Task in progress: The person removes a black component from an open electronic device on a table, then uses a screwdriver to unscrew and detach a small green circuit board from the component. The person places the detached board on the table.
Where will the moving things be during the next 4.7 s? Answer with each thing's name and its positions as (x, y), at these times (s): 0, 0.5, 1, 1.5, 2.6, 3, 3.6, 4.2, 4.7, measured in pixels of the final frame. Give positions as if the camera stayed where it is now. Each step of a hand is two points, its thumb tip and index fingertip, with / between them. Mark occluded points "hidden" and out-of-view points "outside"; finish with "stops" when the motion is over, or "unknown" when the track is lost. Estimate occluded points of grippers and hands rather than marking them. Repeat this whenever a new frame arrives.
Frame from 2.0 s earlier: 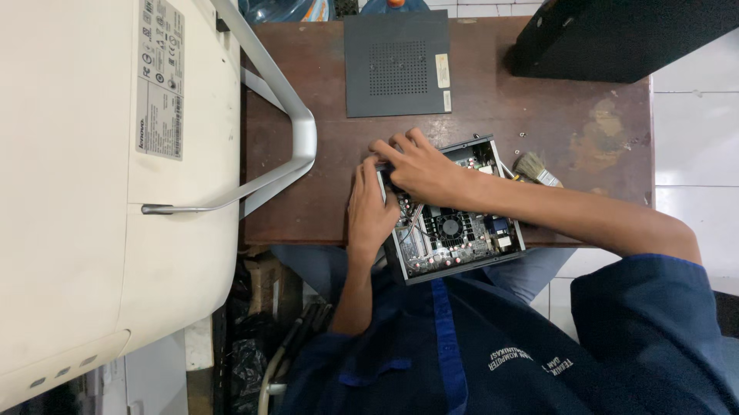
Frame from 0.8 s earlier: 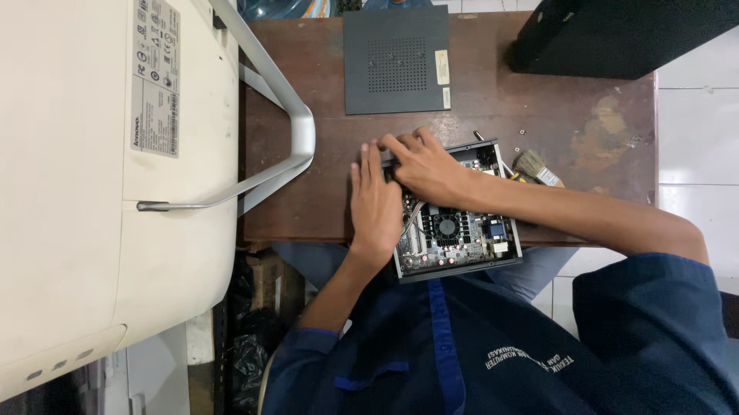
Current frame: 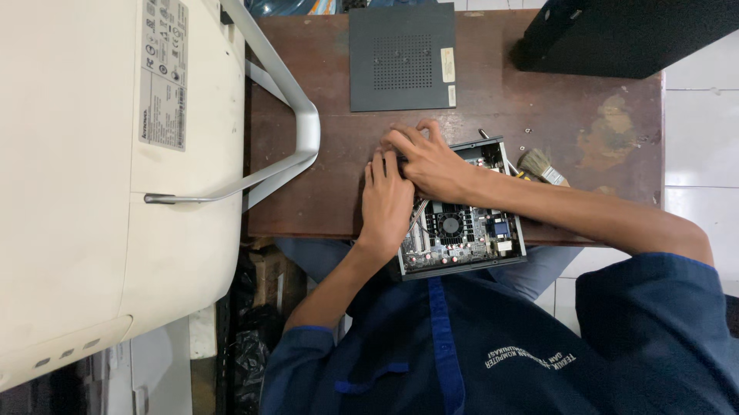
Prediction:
right hand: (410, 174)/(412, 169) (417, 169)/(417, 162) (420, 169)/(414, 164) (430, 184)/(416, 164) (403, 165)/(404, 167) (407, 167)/(408, 168) (401, 164)/(400, 165) (436, 172)/(429, 169) (440, 180)/(437, 170)

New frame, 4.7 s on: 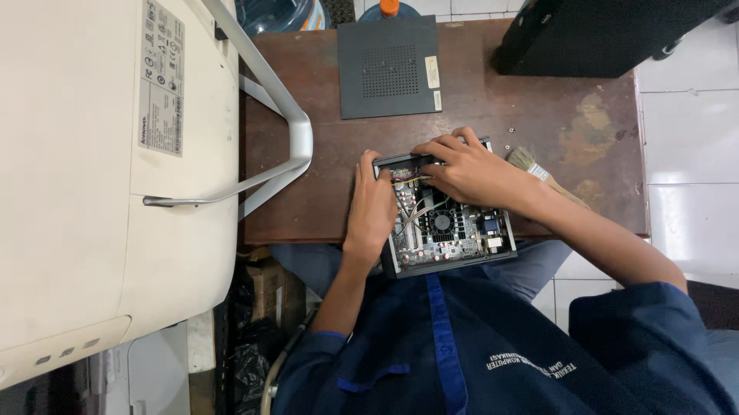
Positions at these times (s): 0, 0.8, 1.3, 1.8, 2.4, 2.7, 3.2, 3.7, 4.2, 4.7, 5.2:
right hand: (429, 179)/(426, 170) (402, 171)/(397, 167) (398, 174)/(402, 173) (400, 177)/(399, 172) (400, 175)/(400, 168) (399, 171)/(396, 166) (396, 166)/(401, 167) (392, 167)/(395, 164) (395, 172)/(399, 167) (398, 178)/(404, 173) (420, 168)/(422, 164)

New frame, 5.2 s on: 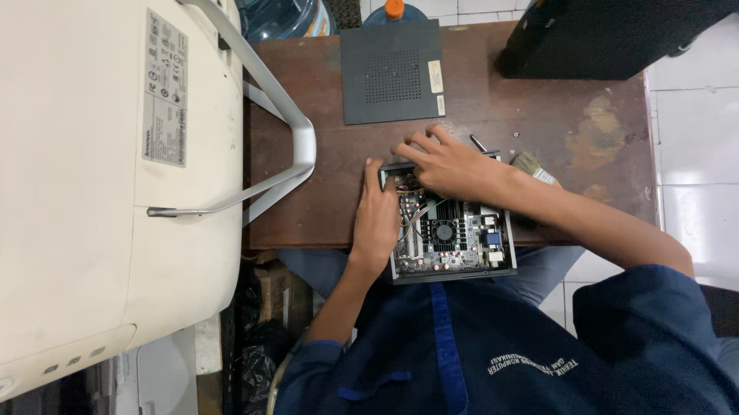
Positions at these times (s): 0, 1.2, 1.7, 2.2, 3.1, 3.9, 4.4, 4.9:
left hand: (392, 199)/(391, 181) (460, 229)/(415, 204) stops
right hand: (424, 173)/(425, 169) (392, 179)/(398, 178) (401, 188)/(399, 174) (403, 191)/(404, 175) (398, 190)/(398, 173) (389, 193)/(396, 179) (391, 190)/(395, 173) (395, 189)/(395, 174)

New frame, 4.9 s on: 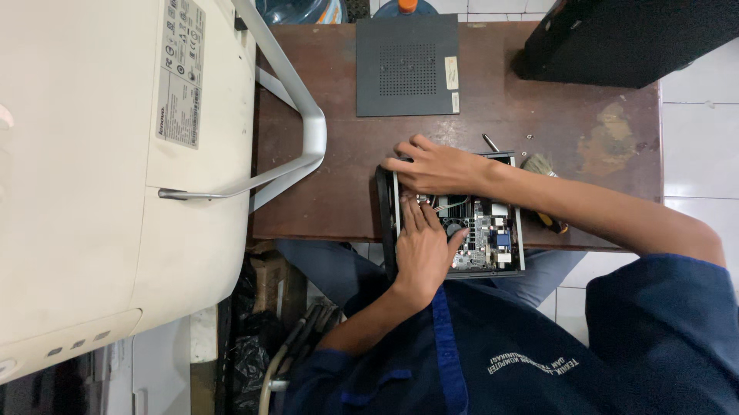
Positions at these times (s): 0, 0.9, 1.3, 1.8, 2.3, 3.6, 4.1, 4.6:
left hand: (470, 229)/(423, 204) (470, 226)/(423, 197) (469, 228)/(422, 198) (466, 222)/(422, 199) (471, 220)/(430, 192) (475, 244)/(457, 208) (471, 242)/(453, 201) (471, 240)/(455, 200)
right hand: (404, 186)/(405, 170) (402, 186)/(406, 182) (407, 183)/(411, 185) (406, 187)/(411, 184) (398, 190)/(411, 187) (405, 183)/(413, 185) (405, 186)/(411, 186) (405, 183)/(407, 185)

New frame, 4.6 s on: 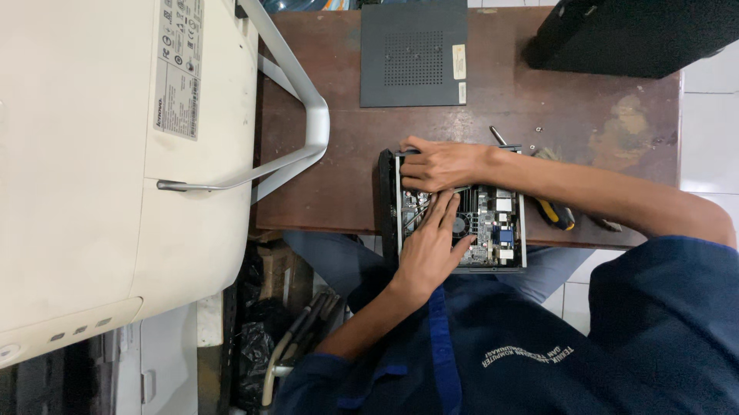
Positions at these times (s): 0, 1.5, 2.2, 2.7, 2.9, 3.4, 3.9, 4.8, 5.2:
black front panel with green circuit board and wires: (387, 209) (387, 209) (383, 214) (376, 208) (368, 204) (366, 202) (370, 204) (305, 185) (300, 188)
left hand: (473, 235)/(457, 194) (464, 239)/(463, 196) (384, 204)/(369, 178) (372, 205)/(361, 180) (365, 200)/(358, 174) (362, 197)/(354, 176) (387, 225)/(374, 181) (302, 211)/(297, 175) (297, 220)/(295, 189)
right hand: (406, 177)/(408, 178) (544, 226)/(545, 211) (509, 243)/(504, 235) (497, 230)/(495, 222) (491, 233)/(489, 226) (477, 257)/(478, 241) (460, 291)/(467, 260) (472, 278)/(481, 275) (474, 278)/(483, 274)

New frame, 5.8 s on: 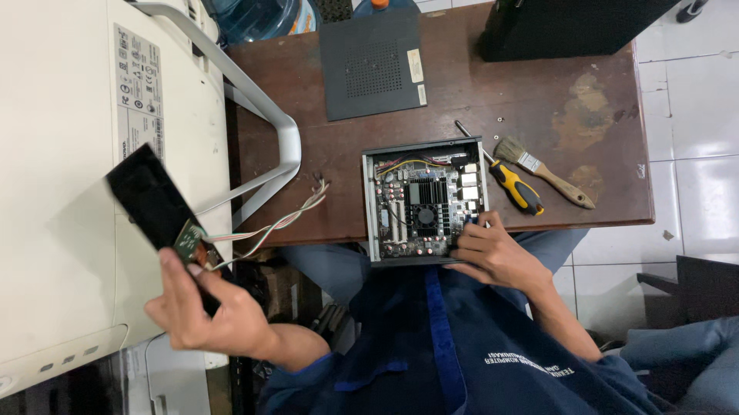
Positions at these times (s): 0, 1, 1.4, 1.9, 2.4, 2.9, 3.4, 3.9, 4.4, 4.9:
open mini PC case with motherboard: (427, 202) (389, 169) (389, 169) (389, 169) (391, 170) (401, 176) (378, 175) (366, 168) stops
black front panel with green circuit board and wires: (180, 234) (434, 192) (455, 189) (463, 194) (490, 200) (476, 213) (484, 215) (477, 217) (489, 215) (451, 197)
left hand: (183, 268)/(167, 253) (414, 202)/(419, 169) (423, 192)/(430, 155) (421, 194)/(423, 165) (337, 200)/(331, 161) (353, 209)/(336, 171) (332, 207)/(311, 163) (324, 206)/(305, 159) (321, 194)/(301, 166) (417, 242)/(396, 171)
right hand: (447, 266)/(458, 259) (464, 209)/(454, 183) (483, 196)/(500, 177) (498, 197)/(538, 164) (525, 207)/(571, 180) (510, 219)/(558, 188) (519, 222)/(564, 194) (509, 224)/(551, 196) (521, 223)/(567, 196) (480, 206)/(522, 177)

